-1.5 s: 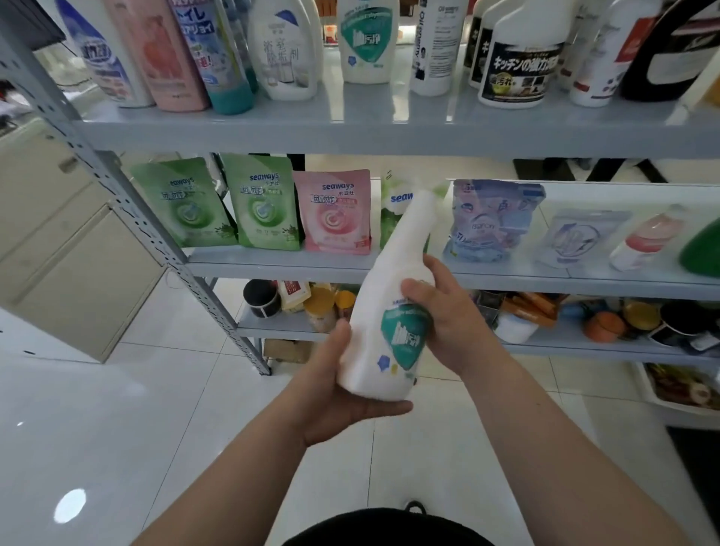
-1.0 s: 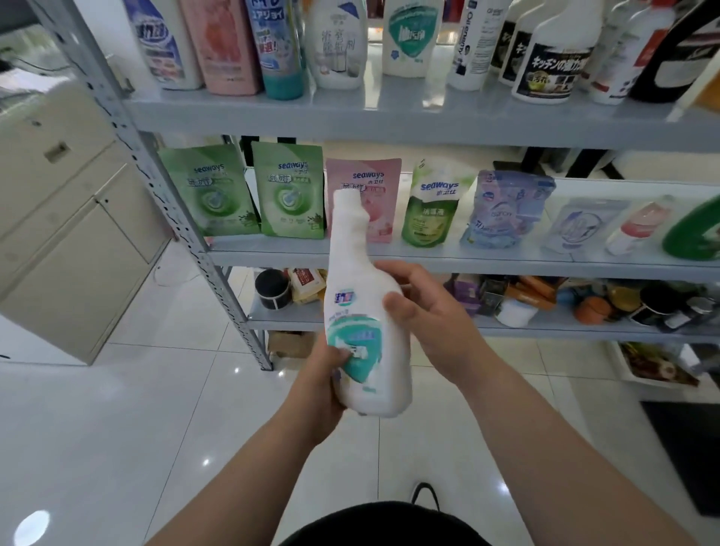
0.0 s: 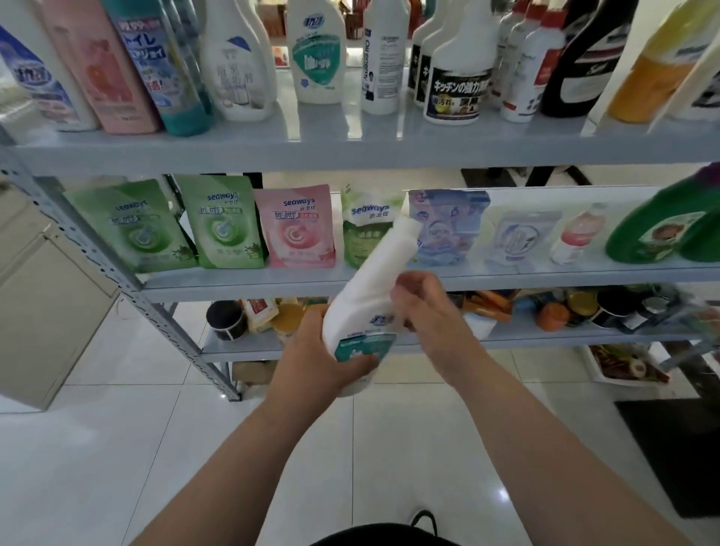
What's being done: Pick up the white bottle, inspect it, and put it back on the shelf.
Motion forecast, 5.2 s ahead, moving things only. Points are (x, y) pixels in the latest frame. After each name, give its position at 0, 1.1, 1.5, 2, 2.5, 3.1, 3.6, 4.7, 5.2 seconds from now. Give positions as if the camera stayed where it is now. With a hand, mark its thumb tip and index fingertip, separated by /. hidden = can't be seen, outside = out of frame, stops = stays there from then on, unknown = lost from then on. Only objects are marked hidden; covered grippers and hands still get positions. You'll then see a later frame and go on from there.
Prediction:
white bottle with teal shield label: (369, 304) (336, 142) (321, 31) (317, 44) (307, 37) stops
slim white Oil enemy bottle: (384, 51) (384, 51) (384, 51) (384, 51) (384, 51) (384, 51) (377, 44) (379, 167) (358, 238)
left hand: (376, 359)/(340, 315) (331, 156)/(319, 152) (272, 77)/(290, 84) (291, 160)/(278, 137) (291, 162)/(278, 138) (329, 155)/(325, 144) (413, 81)/(354, 46) (374, 175)/(393, 175) (325, 225)/(364, 227)
right hand: (389, 286)/(396, 275) (347, 134)/(345, 119) (324, 64)/(333, 37) (317, 74)/(330, 44) (312, 71)/(317, 34) (393, 134)/(391, 136) (465, 127)/(475, 135) (411, 166)/(407, 157) (354, 236)/(354, 208)

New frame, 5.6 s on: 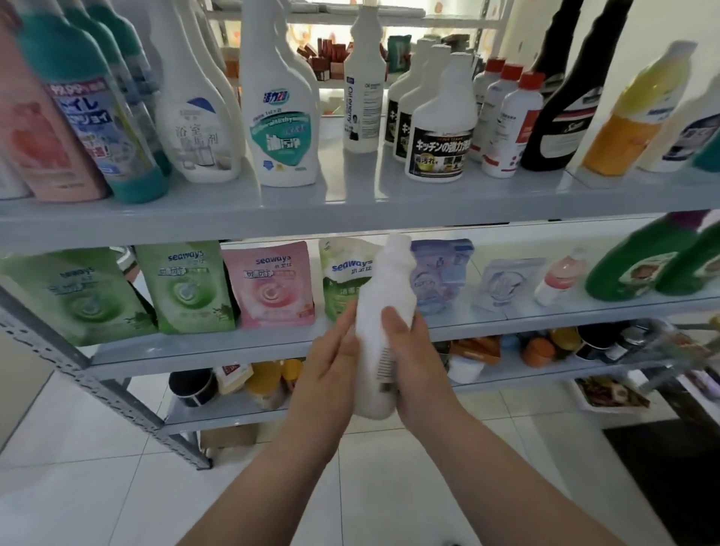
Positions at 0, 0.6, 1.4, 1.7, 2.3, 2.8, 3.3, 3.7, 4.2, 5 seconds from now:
slim white Oil enemy bottle: (384, 326) (424, 321) (388, 335) (350, 347) (286, 408) (298, 315) (402, 147) (452, 133) (449, 131) (370, 117)
slim white Oil enemy bottle: (363, 81) (363, 81) (363, 81) (363, 81) (363, 81) (363, 81) (363, 81) (365, 79) (368, 89) (302, 126)
left hand: (351, 331)/(365, 302) (409, 320)/(406, 298) (405, 383)/(387, 338) (355, 393)/(321, 348) (313, 453)/(292, 401) (326, 338)/(308, 317) (365, 141)/(396, 144) (394, 107)/(337, 68) (397, 99)/(353, 105) (330, 176)/(281, 121)
right hand: (374, 303)/(382, 292) (412, 291)/(398, 283) (380, 309)/(381, 278) (370, 296)/(385, 311) (314, 312)/(329, 330) (324, 285)/(311, 273) (379, 181)/(399, 141) (437, 162)/(450, 126) (430, 161)/(452, 122) (345, 143)/(383, 100)

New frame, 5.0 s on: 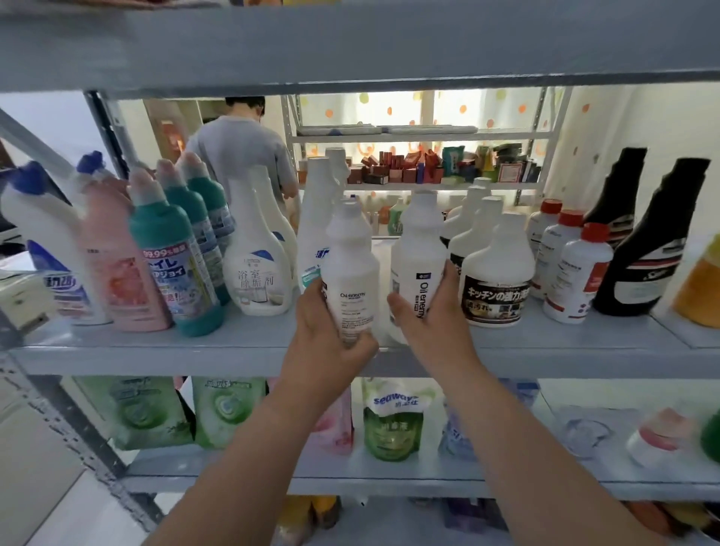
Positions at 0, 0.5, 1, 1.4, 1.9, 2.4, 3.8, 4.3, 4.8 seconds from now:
slim white Oil enemy bottle: (417, 268) (415, 252) (407, 232) (406, 223) stops
slim white Oil enemy bottle: (350, 276) (348, 280) (346, 280) (338, 301) (365, 478) (462, 537) outside outside outside
left hand: (373, 335)/(329, 277) (362, 333)/(331, 289) (359, 334)/(329, 289) (339, 357)/(321, 308) (354, 517)/(395, 492) (418, 539)/outside outside outside outside
right hand: (391, 295)/(431, 253) (393, 319)/(391, 290) (385, 305)/(386, 284) (374, 362)/(364, 340) outside/(390, 463) outside/(467, 495) outside/(543, 543) outside (334, 496)/(366, 532)

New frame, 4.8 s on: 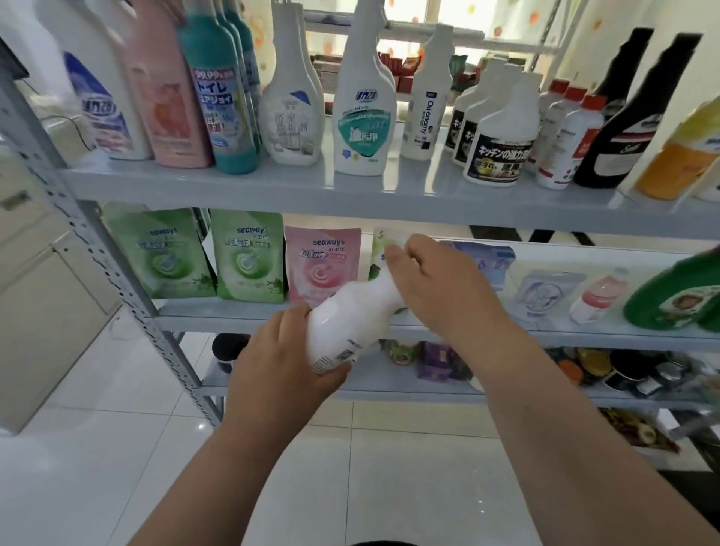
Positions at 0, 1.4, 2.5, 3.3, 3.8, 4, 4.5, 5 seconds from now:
slim white Oil enemy bottle: (354, 319) (445, 129) (433, 110) stops
squat white bottle with black label: (504, 136) (504, 136) (504, 136) (504, 136) (508, 139) (513, 141) (576, 196) (529, 239)
left hand: (350, 373)/(311, 318) (400, 159)/(412, 157) (394, 229)/(383, 194) (445, 222)/(420, 202) (514, 165)/(478, 134) (519, 169)/(489, 136) (559, 188)/(546, 205) (475, 243)/(494, 230)
right hand: (389, 243)/(407, 274) (430, 163)/(485, 95) (416, 166)/(442, 112) (517, 208)/(507, 201) (539, 226)/(544, 203) (541, 227)/(544, 204) (605, 191)/(585, 165) (552, 225)/(519, 230)

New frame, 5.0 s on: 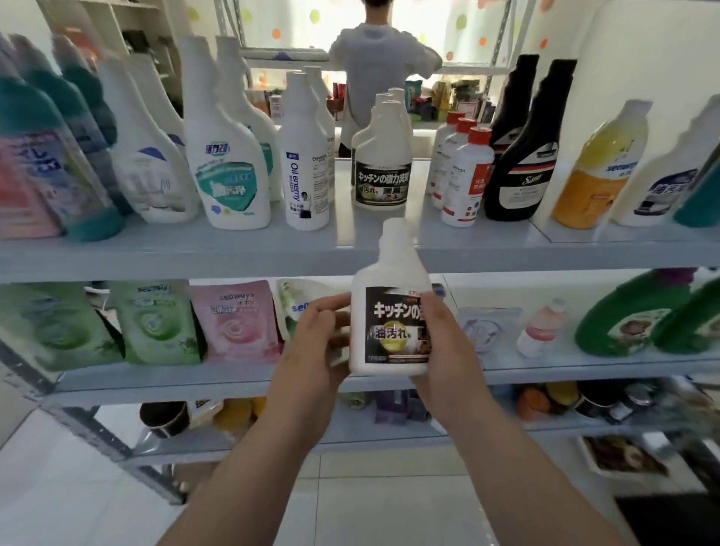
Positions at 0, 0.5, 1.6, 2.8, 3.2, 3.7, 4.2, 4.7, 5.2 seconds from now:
squat white bottle with black label: (391, 306) (341, 352) (400, 329) (308, 400) (268, 365) (360, 280) (445, 189) (450, 187) (419, 187)
squat white bottle with black label: (382, 161) (382, 161) (382, 161) (382, 161) (382, 161) (382, 161) (383, 163) (380, 176) (347, 219)
left hand: (337, 313)/(358, 295) (320, 353)/(320, 317) (410, 363)/(390, 338) (316, 450)/(299, 375) (264, 396)/(272, 346) (314, 275)/(329, 251) (400, 171)/(369, 120) (414, 186)/(371, 161) (381, 233)/(337, 184)
right hand: (415, 289)/(395, 289) (339, 340)/(359, 308) (409, 318)/(398, 296) (341, 325)/(354, 350) (288, 338)/(283, 316) (352, 276)/(379, 243) (430, 197)/(476, 156) (429, 202)/(478, 156) (404, 218)/(435, 165)

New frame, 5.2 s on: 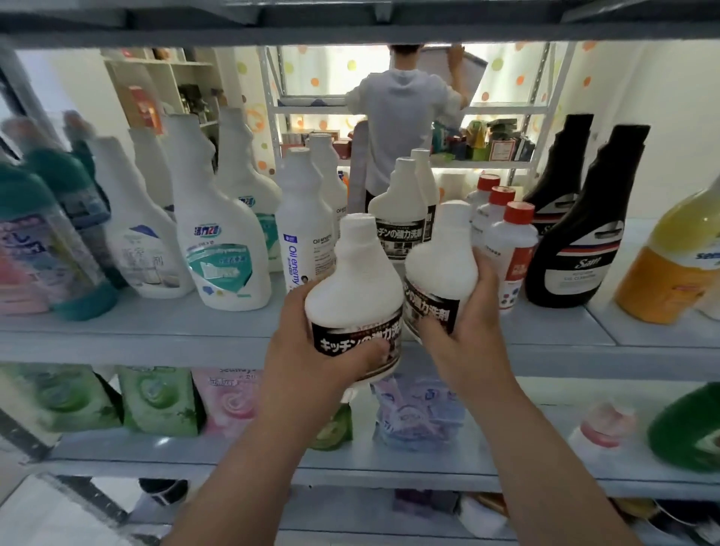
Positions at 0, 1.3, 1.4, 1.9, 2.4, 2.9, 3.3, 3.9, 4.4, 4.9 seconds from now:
squat white bottle with black label: (441, 276) (356, 246) stops
squat white bottle with black label: (354, 304) (311, 454) (325, 467) (417, 454) (486, 488) (468, 511) (436, 525) outside outside outside
left hand: (388, 344)/(335, 281) (239, 472)/(293, 451) (258, 477)/(306, 463) (378, 490)/(393, 444) (488, 503)/(530, 517) (492, 540)/(464, 490) (394, 503)/(455, 523) outside outside outside
right hand: (421, 313)/(461, 249) (339, 470)/(325, 435) (347, 490)/(342, 448) (463, 463)/(424, 448) (535, 524)/(485, 447) outside/(484, 460) (502, 542)/(412, 463) (365, 499)/(358, 481) outside/(369, 522) outside

